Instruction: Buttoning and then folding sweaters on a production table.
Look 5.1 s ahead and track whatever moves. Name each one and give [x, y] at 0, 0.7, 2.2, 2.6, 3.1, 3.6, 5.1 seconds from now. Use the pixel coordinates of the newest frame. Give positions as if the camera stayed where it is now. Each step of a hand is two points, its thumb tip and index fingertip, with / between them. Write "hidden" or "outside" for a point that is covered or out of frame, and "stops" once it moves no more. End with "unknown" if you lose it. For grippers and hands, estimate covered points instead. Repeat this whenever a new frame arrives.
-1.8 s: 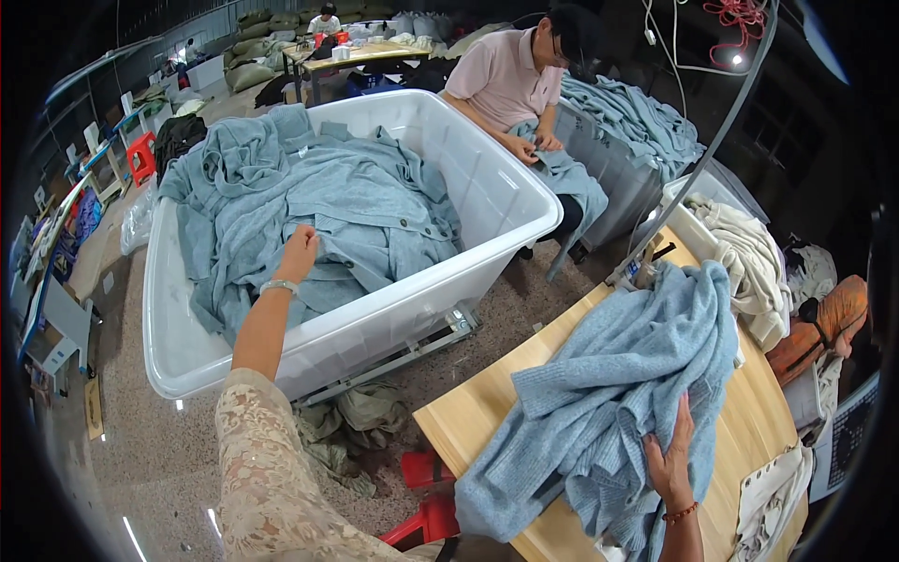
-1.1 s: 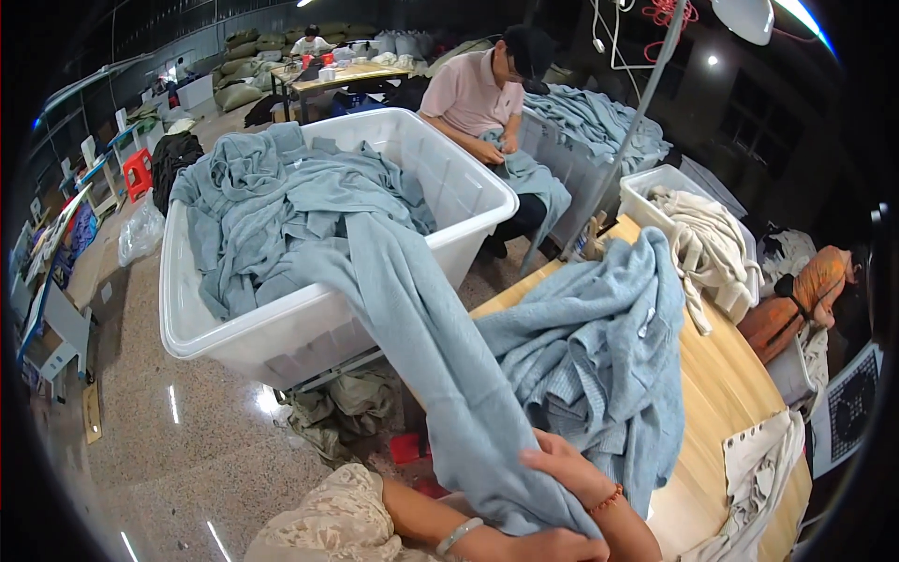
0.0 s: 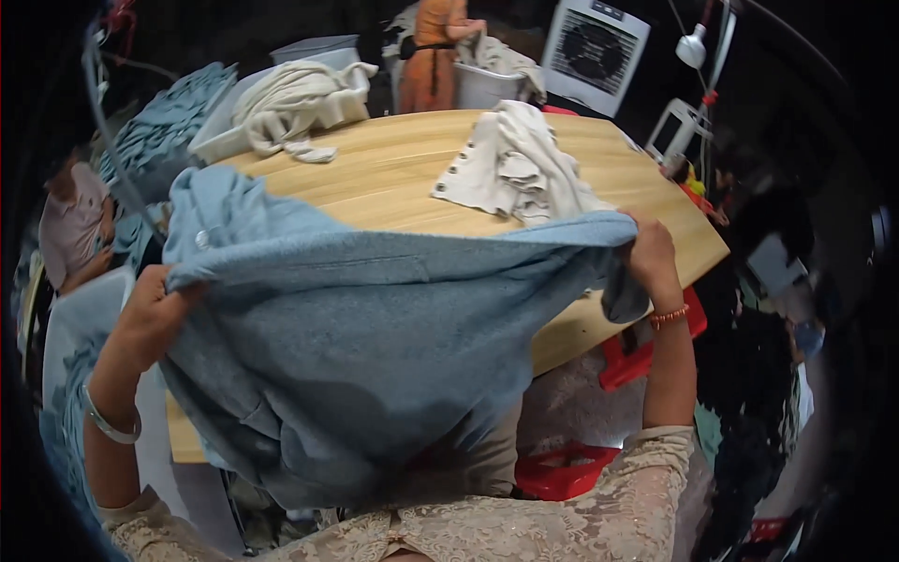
blue cardigan with dark buttons: [372, 344] [434, 209] [433, 336] [421, 330] [451, 312] [454, 326] [450, 326]
left hand: [206, 280]/[215, 289] [262, 212]/[258, 200] [298, 350]/[288, 357] [349, 300]/[358, 274] [337, 298]/[343, 273] [348, 342]/[356, 318] [391, 369]/[390, 358]
right hand: [627, 232]/[620, 214] [481, 171]/[487, 115] [581, 293]/[582, 288] [465, 285]/[443, 268] [563, 194]/[551, 180] [597, 324]/[586, 312] [418, 360]/[415, 350]

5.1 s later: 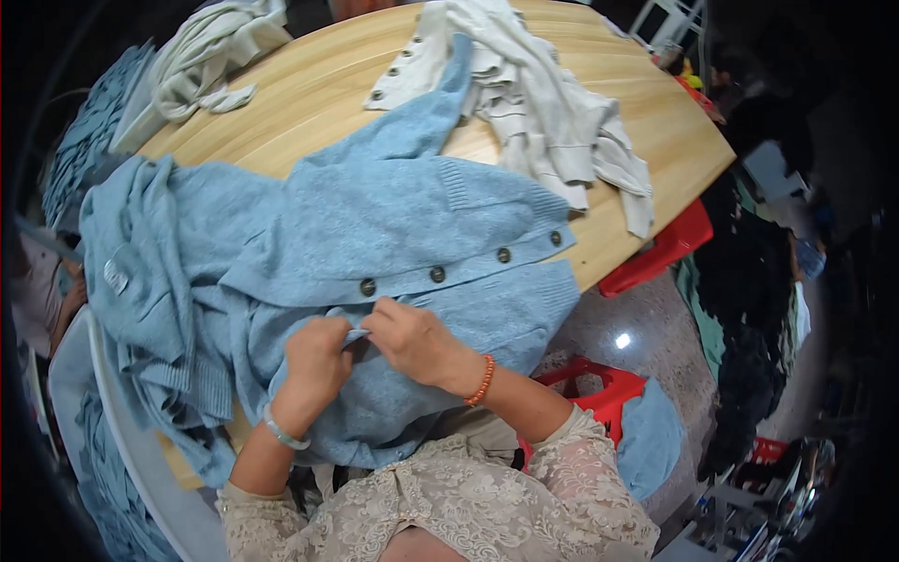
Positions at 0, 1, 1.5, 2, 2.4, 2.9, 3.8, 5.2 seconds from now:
blue cardigan with dark buttons: [407, 281] [381, 265] [377, 267] [379, 271] [381, 254] [381, 263] [376, 260] [408, 262]
left hand: [349, 346]/[344, 334] [389, 301]/[388, 295] [360, 304]/[363, 296] [365, 306]/[365, 297] [421, 286]/[423, 272] [448, 284]/[446, 272] [454, 290]/[451, 284] [422, 289]/[426, 287]
right hand: [374, 335]/[368, 325] [395, 311]/[387, 286] [393, 308]/[371, 293] [399, 318]/[393, 308] [446, 313]/[446, 302] [462, 304]/[458, 294] [461, 298]/[454, 273] [458, 291]/[443, 280]

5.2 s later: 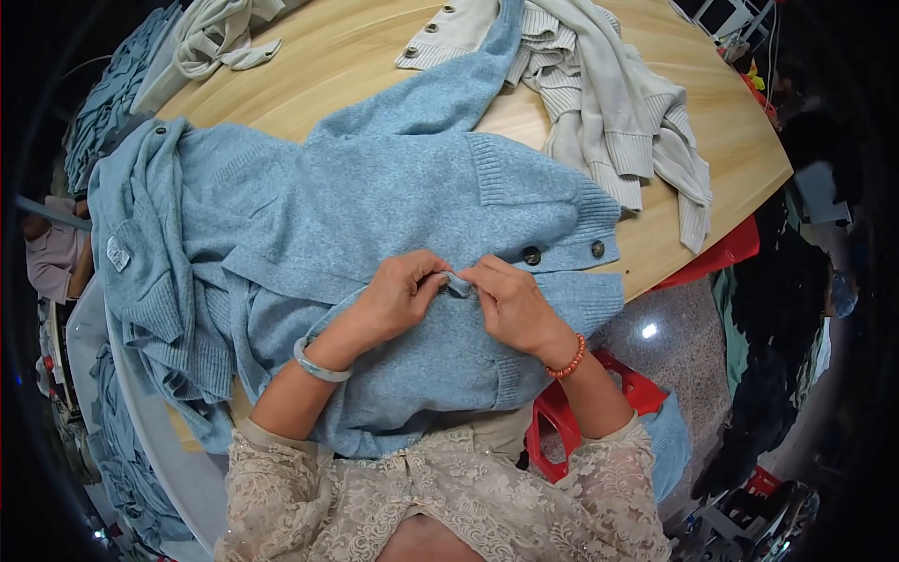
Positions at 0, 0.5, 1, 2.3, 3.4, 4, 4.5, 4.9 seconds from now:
blue cardigan with dark buttons: [428, 246] [419, 238] [422, 236] [443, 242] [442, 244] [437, 244] [439, 246] [461, 232]
left hand: [441, 277]/[446, 276] [437, 269]/[442, 265] [437, 277]/[441, 273] [532, 258]/[529, 260] [516, 271]/[516, 264] [587, 266]/[593, 253] [599, 267]/[593, 267] [574, 286]/[580, 272]
right hand: [482, 286]/[465, 272] [471, 289]/[459, 280] [464, 284]/[462, 279] [539, 286]/[547, 267] [539, 295]/[537, 286] [604, 301]/[606, 290] [596, 295]/[610, 267] [592, 295]/[594, 272]

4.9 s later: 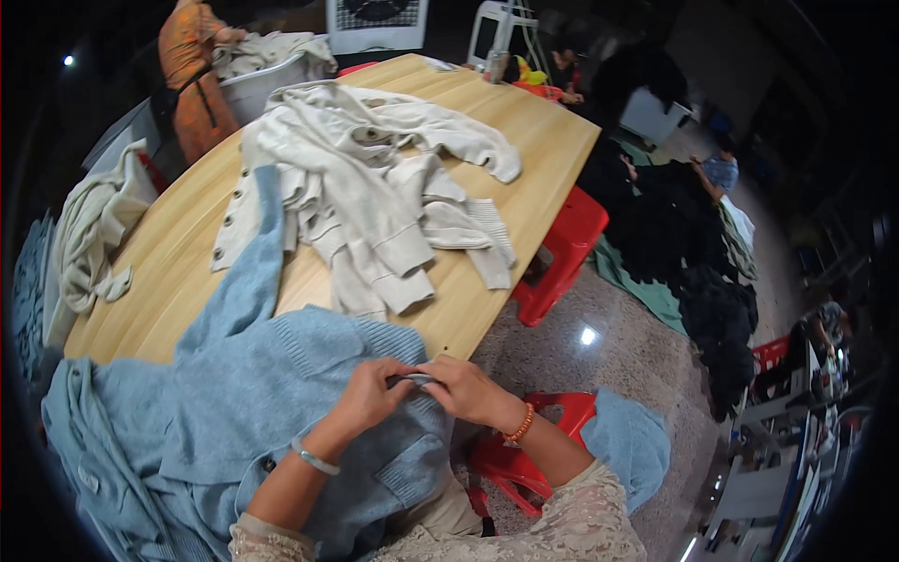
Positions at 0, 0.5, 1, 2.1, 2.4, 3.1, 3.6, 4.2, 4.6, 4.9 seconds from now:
blue cardigan with dark buttons: [302, 393] [302, 406] [268, 436] hidden hidden hidden hidden [63, 410] [52, 398] [54, 366]
pile of blue cardigans: [112, 450] [112, 450] [112, 450] [112, 450] [112, 450] [112, 450] [113, 490] [82, 409] [67, 397] [74, 357]
left hand: [413, 387]/[415, 373] [406, 375]/[409, 369] [388, 407]/[379, 379] outside outside/[186, 518] unknown
right hand: [432, 385]/[422, 367] [441, 380]/[425, 373] [430, 355]/[435, 358] [239, 559]/[188, 526] unknown

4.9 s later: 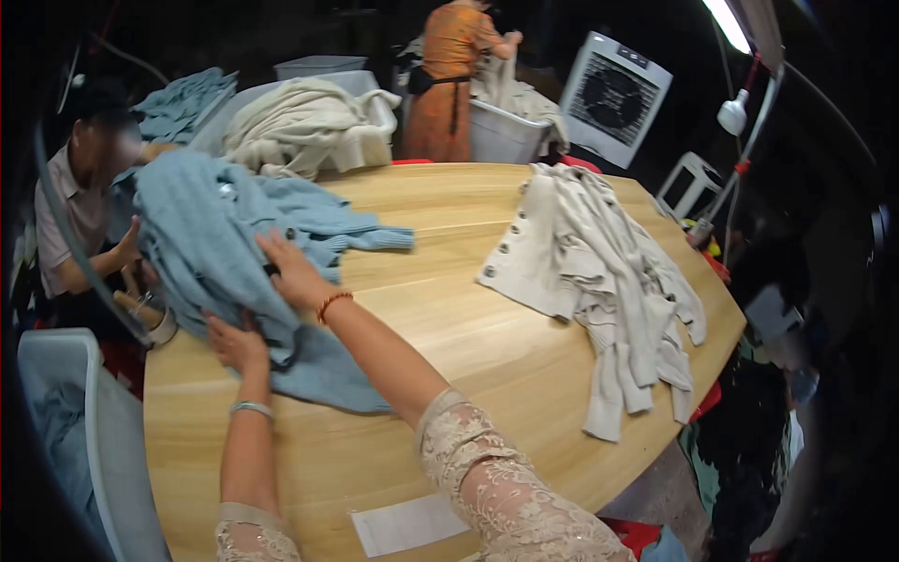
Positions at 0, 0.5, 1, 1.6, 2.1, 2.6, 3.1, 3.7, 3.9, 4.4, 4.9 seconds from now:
blue cardigan with dark buttons: [211, 239] [233, 254] [233, 254] hidden hidden hidden hidden hidden hidden hidden hidden
pile of blue cardigans: [246, 253] [121, 135] stops
cream cardigan with dark buttons: [531, 260] [536, 258] [532, 314] [577, 475] [536, 468] [542, 481] [537, 467] hidden hidden hidden hidden
bunch of cream cardigans: [625, 288] [641, 289] [636, 303] [617, 345] [571, 336] [560, 330] [502, 324] [491, 329] stops
left hand: [242, 308]/[204, 312] [273, 368]/[231, 337] [454, 389]/[455, 336] [535, 420]/[540, 374] [531, 443]/[532, 400] [544, 441]/[548, 390] [562, 433]/[560, 379] [572, 433]/[564, 386] [568, 434]/[563, 387] stops
right hand: [280, 279]/[263, 238] [577, 293]/[610, 259] [577, 366]/[577, 328] [626, 379]/[607, 352] [499, 257]/[519, 214] [525, 274]/[519, 250] [457, 323]/[473, 313] [438, 302]/[446, 299] [441, 300]/[453, 303] stops

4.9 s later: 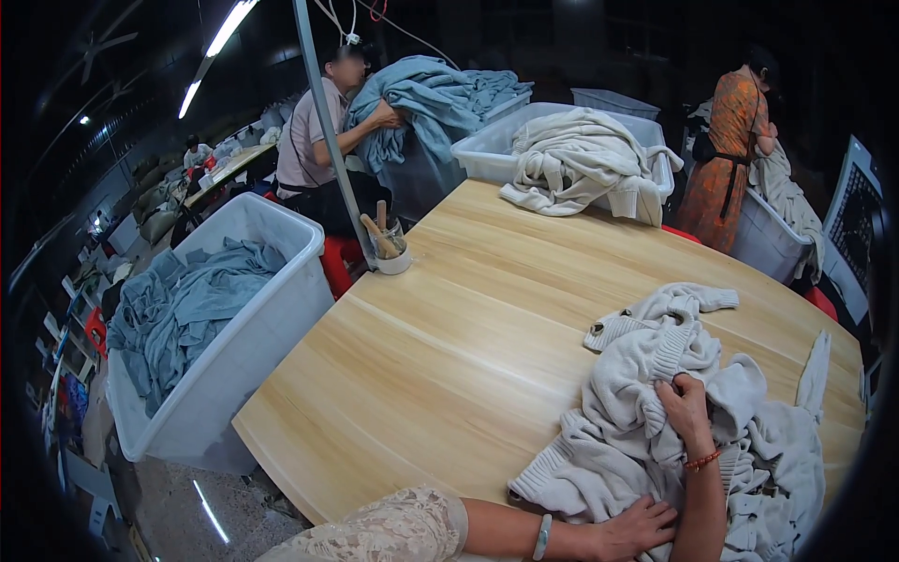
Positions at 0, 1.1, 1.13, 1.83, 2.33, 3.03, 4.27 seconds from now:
cream cardigan with dark buttons: hidden hidden hidden outside outside [659, 542] outside
bunch of cream cardigans: [674, 429] [673, 427] [672, 427] [686, 449] [707, 471] [749, 430] [749, 430]
left hand: outside/[684, 529] outside/[683, 529] outside/[682, 529] [640, 558]/[670, 526] [650, 503]/[676, 461] [534, 376]/[578, 347] [541, 509]/[570, 497]
right hand: [660, 385]/[664, 395] [659, 380]/[666, 391] [659, 379]/[667, 392] [660, 378]/[669, 382] outside unknown

